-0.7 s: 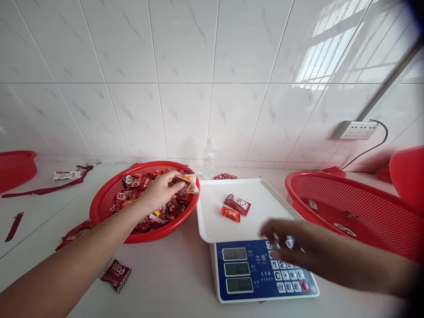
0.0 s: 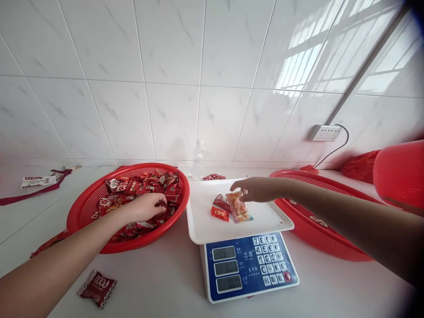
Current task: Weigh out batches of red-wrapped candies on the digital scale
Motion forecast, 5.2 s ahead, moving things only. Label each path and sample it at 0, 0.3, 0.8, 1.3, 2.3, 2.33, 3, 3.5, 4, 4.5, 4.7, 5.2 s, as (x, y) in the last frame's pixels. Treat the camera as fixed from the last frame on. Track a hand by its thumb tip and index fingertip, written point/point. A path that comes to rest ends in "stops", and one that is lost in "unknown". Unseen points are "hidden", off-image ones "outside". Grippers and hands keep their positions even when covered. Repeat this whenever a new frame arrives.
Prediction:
pale orange and pink snack packet: (238, 207) (244, 211) (246, 221) (246, 221) (246, 221) (246, 221) (245, 211) (243, 210) (245, 214) stops
small dark red candy: hidden (186, 183) (208, 201) (213, 197) stops
small red candy with white markings: hidden hidden hidden hidden hidden hidden (210, 206) (218, 211) (228, 216) stops
left hand: (166, 208)/(166, 208) (190, 188)/(188, 184) (205, 192)/(204, 188) (160, 224)/(165, 220) (167, 192)/(162, 192) (171, 191)/(167, 191) (211, 202)/(209, 199) (243, 220)/(225, 191) (202, 205)/(200, 184) (156, 212)/(161, 204) (157, 210)/(160, 205) (161, 198)/(158, 200)
right hand: (239, 198)/(230, 193) (240, 211)/(225, 200) (231, 217)/(219, 204) (229, 216)/(216, 202) (217, 206)/(210, 196) (214, 204)/(209, 195) (240, 197)/(234, 193) (238, 215)/(227, 195) (248, 223)/(234, 199) (225, 234)/(209, 223) (228, 229)/(216, 222) (228, 232)/(215, 221)

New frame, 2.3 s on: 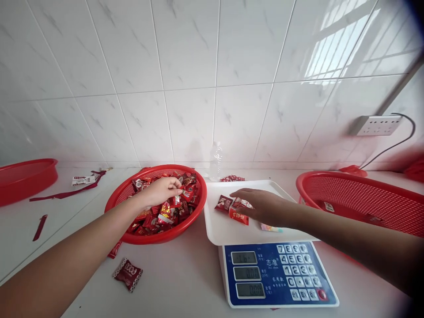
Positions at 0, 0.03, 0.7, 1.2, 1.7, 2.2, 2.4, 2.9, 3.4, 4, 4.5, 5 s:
pale orange and pink snack packet: (269, 227) (269, 227) (267, 216) (265, 214) (267, 219) stops
small red candy with white markings: hidden hidden (229, 209) (237, 213) (247, 218) stops
maroon candy with white lettering: hidden hidden hidden hidden hidden hidden hidden (180, 200) (215, 215) hidden hidden (229, 212)
left hand: (186, 192)/(181, 193) (190, 191)/(186, 191) (230, 204)/(227, 201) (265, 225)/(244, 193) (220, 207)/(218, 185) (176, 211)/(180, 204) (177, 209)/(179, 205) (180, 198)/(178, 200) (216, 204)/(214, 202) (262, 222)/(245, 194) (248, 210)/(242, 195) (226, 197)/(223, 182)
right hand: (235, 209)/(228, 198) (232, 207)/(227, 197) (261, 201)/(254, 196) (259, 219)/(247, 198) (270, 229)/(255, 202) (245, 238)/(228, 225) (248, 233)/(235, 225) (248, 236)/(234, 224) (244, 207)/(235, 197) (275, 228)/(258, 209) (269, 211)/(257, 198) (256, 202)/(252, 196)

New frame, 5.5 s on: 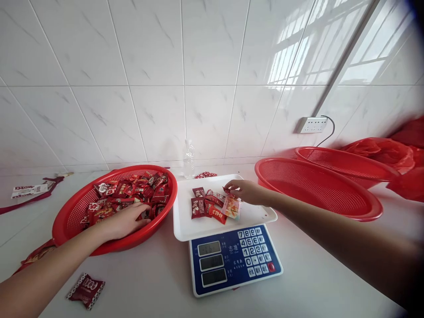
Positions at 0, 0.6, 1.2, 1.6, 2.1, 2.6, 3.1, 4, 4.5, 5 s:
small bright red candy with yellow lettering: (217, 215) (217, 215) (217, 215) (217, 215) (222, 200) hidden hidden hidden hidden hidden
pale orange and pink snack packet: (231, 206) (226, 216) (225, 217) (233, 205) hidden hidden hidden hidden hidden hidden
small dark red candy: (199, 193) (199, 193) (199, 193) (199, 193) (199, 193) (199, 193) (199, 193) (199, 193) (199, 193) (194, 206)
left hand: (150, 219)/(153, 215) (135, 230)/(140, 233) (117, 229)/(121, 226) (143, 198)/(144, 196) (167, 234)/(177, 228) (168, 239)/(177, 233) (169, 237)/(178, 232) (172, 238)/(180, 233) stops
right hand: (229, 191)/(224, 190) (221, 210)/(211, 198) (217, 218)/(207, 204) (220, 210)/(213, 192) (213, 204)/(210, 190) (248, 167)/(252, 169) (242, 180)/(241, 171) (242, 183)/(238, 181) (230, 191)/(228, 180) (186, 210)/(181, 203)

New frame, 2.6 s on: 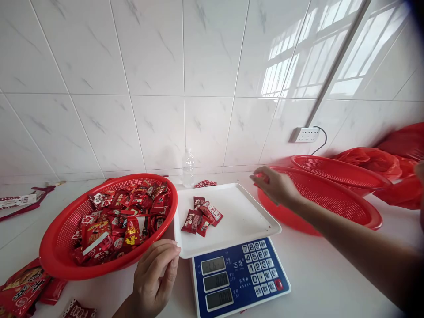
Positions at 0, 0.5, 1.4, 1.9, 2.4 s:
small dark red candy: (199, 202) (199, 202) (199, 202) (199, 202) (196, 218)
right hand: (250, 177)/(253, 179) (244, 190)/(243, 181) (245, 194)/(240, 192) (232, 202)/(230, 190) (188, 223)/(182, 214)

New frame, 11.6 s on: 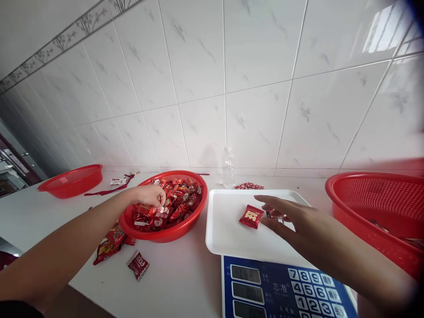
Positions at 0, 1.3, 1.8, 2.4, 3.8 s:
square red candy with cream label: (252, 216) (252, 216) (252, 216) (269, 215) (268, 235)
red and black candy: (276, 215) (276, 215) (276, 215) (285, 217) (291, 243)
red snack packet with yellow lettering: hidden (171, 191) (243, 217) (258, 216) (246, 216)
left hand: (160, 211)/(161, 209) (168, 192)/(159, 192) (253, 227)/(242, 198) (271, 235)/(260, 206) (148, 226)/(151, 224)
right hand: (265, 214)/(254, 198) (263, 214)/(254, 198) (286, 201)/(275, 188) (279, 218)/(266, 217) (267, 215)/(259, 200)

